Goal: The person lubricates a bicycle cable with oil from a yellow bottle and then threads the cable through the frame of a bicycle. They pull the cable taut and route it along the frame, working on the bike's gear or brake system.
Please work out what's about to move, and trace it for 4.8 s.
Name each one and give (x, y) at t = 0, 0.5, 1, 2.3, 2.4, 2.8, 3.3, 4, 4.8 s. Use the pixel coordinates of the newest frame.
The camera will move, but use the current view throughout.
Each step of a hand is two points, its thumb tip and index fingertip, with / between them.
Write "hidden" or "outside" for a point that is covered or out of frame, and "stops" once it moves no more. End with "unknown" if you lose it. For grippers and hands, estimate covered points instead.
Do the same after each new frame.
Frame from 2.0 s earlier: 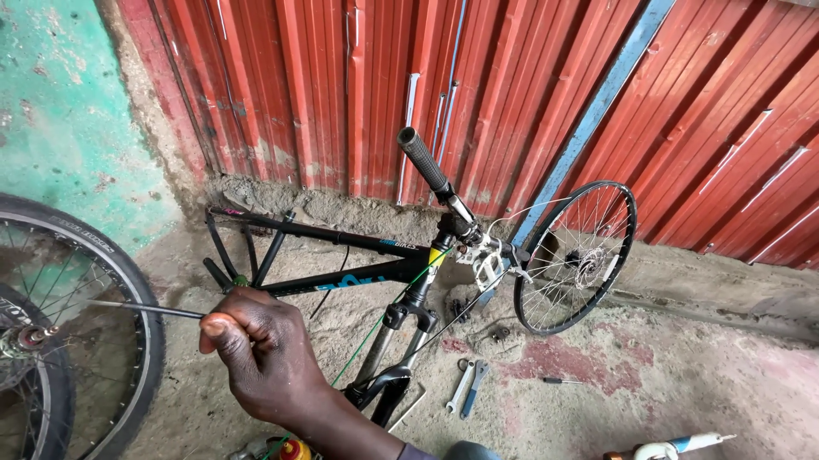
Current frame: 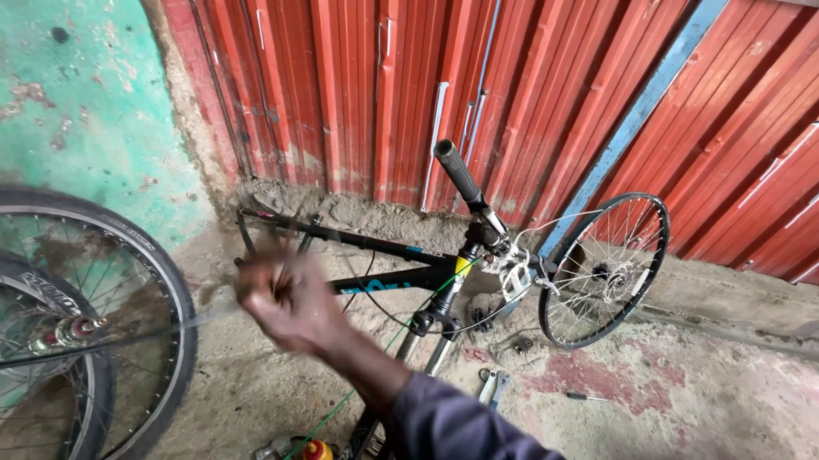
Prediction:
black bicycle cable: (192, 323) (208, 317) (240, 321) (284, 395) (295, 368) (325, 370) (322, 407) (429, 389) (313, 347)
right hand: (239, 293)/(260, 311) (317, 269)/(337, 319) (360, 285)/(358, 323) (303, 302)/(289, 319) (344, 273)/(324, 286) (425, 216)/(403, 222) (400, 249)/(389, 235) (411, 259)/(409, 266) (400, 300)/(399, 304)

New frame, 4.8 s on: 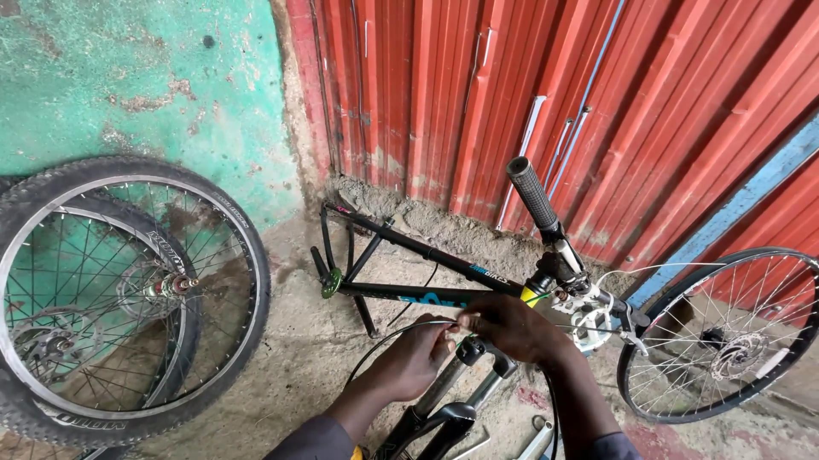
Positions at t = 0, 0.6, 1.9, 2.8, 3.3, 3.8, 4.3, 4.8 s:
black bicycle cable: (371, 351) (442, 445) (445, 355) (459, 334) (472, 251) (477, 285) (481, 283) (483, 255)
left hand: (446, 350)/(441, 347) (425, 304)/(430, 312) (407, 305)/(360, 267) (405, 284)/(406, 280) (410, 270)/(421, 275) (426, 289)/(425, 283) (424, 279)/(417, 281) (412, 272)/(409, 278)
right hand: (465, 322)/(463, 327) (488, 283)/(489, 288) (504, 296)/(501, 297) (509, 277)/(506, 274) (455, 295)/(453, 293) (436, 298)/(432, 316) (391, 345)/(392, 350) (399, 353)/(396, 363)

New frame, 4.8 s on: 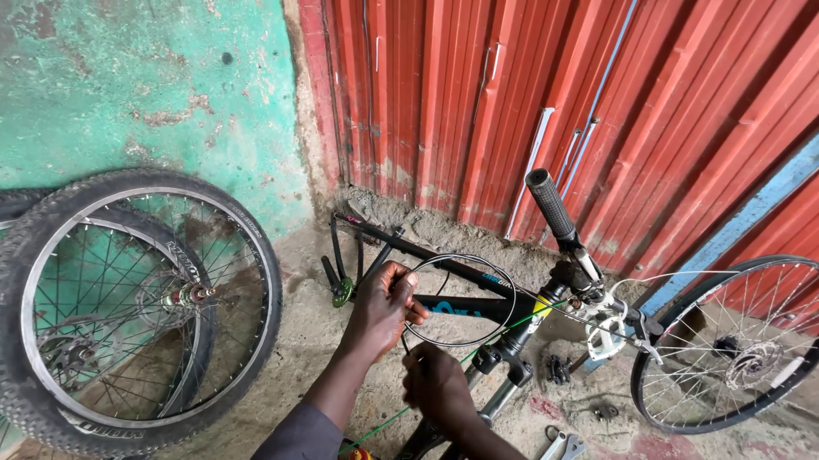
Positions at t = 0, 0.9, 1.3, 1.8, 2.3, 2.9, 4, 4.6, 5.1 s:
black bicycle cable: (486, 262) (498, 263) (492, 262) (496, 268) (488, 265) (474, 259) (435, 353) (445, 383) (408, 392)
left hand: (417, 279)/(413, 285) (433, 278)/(428, 303) (413, 270)/(410, 296) (439, 274)/(428, 300) (416, 290)/(422, 286) (404, 292)/(413, 275) (410, 315)/(419, 310) (414, 325)/(404, 288) (412, 314)/(418, 312)
right hand: (403, 359)/(401, 369) (464, 316)/(440, 317) (460, 324)/(448, 315) (447, 324)/(423, 329) (386, 352)/(387, 351) (401, 341)/(393, 367) (433, 297)/(443, 280) (498, 264)/(487, 260) (438, 290)/(434, 294)

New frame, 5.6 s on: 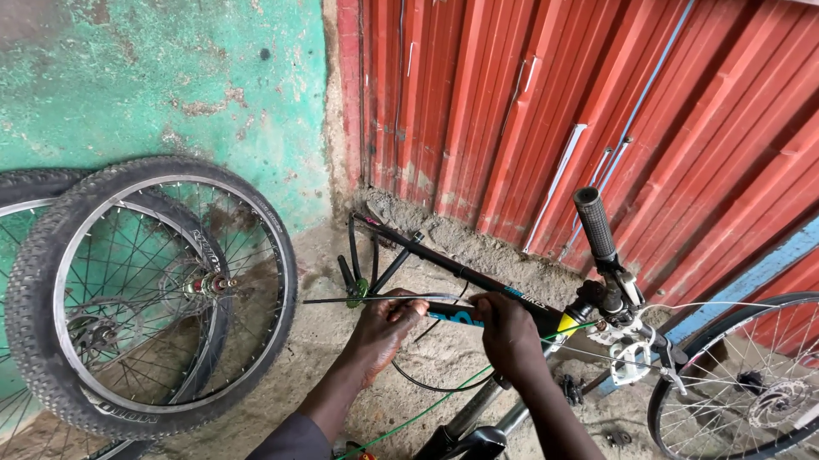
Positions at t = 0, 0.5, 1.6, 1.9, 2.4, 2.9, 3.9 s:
black bicycle cable: (442, 390) (449, 415) (419, 413) (430, 427) (526, 393) (507, 288) (490, 285)
left hand: (422, 310)/(426, 312) (430, 319)/(430, 307) (409, 309)/(399, 292) (382, 289)/(376, 307) (401, 368)/(378, 372) (439, 306)/(446, 281) (460, 290)/(462, 288)
right hand: (482, 301)/(471, 306) (476, 317)/(470, 332) (529, 301)/(522, 310) (538, 290)/(529, 303) (530, 300)/(517, 307) (509, 299)/(508, 302) (500, 306)/(497, 287)

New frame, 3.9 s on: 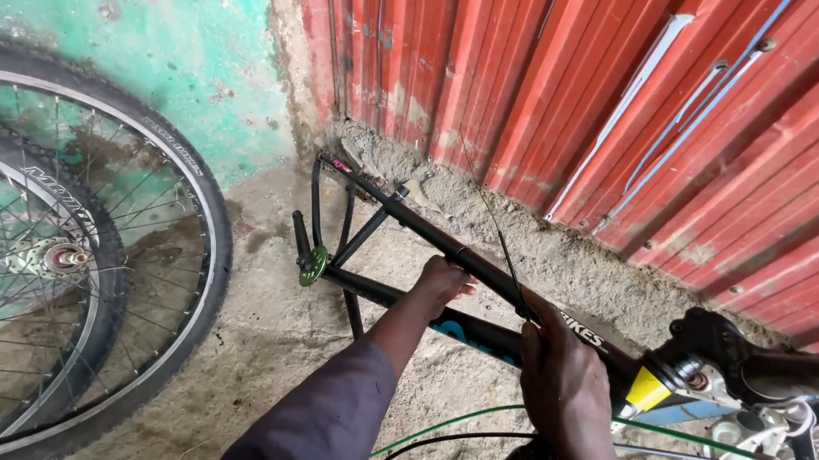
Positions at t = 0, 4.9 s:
black bicycle cable: (518, 294) (534, 337)
left hand: (469, 278)/(472, 275) (445, 267)/(453, 276)
right hand: (533, 335)/(530, 297) (594, 416)/(604, 391)

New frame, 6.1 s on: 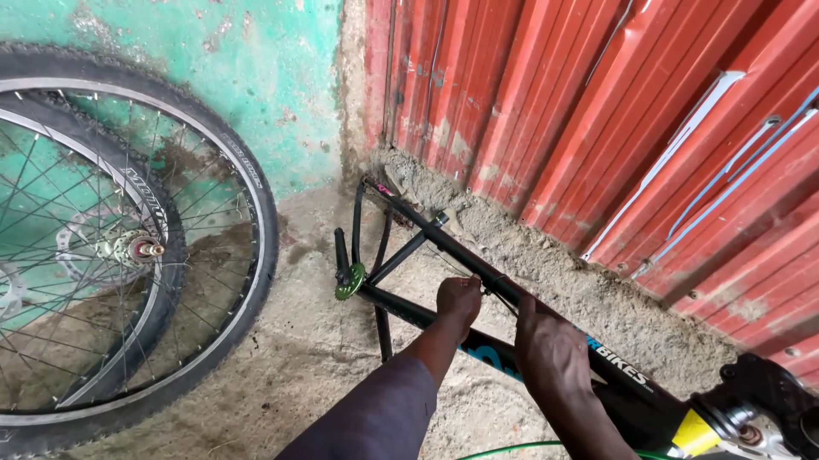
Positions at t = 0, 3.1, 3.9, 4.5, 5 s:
black bicycle cable: (505, 303) (507, 314) (500, 314) (492, 315) (492, 306)
left hand: (476, 278)/(478, 290) (453, 266)/(458, 275) (427, 303)/(442, 303) (438, 297)/(429, 282) (431, 293)/(434, 279)
right hand: (525, 317)/(529, 327) (580, 439)/(578, 414) (532, 414)/(536, 405) (525, 413)/(531, 406) (525, 415)/(534, 411)

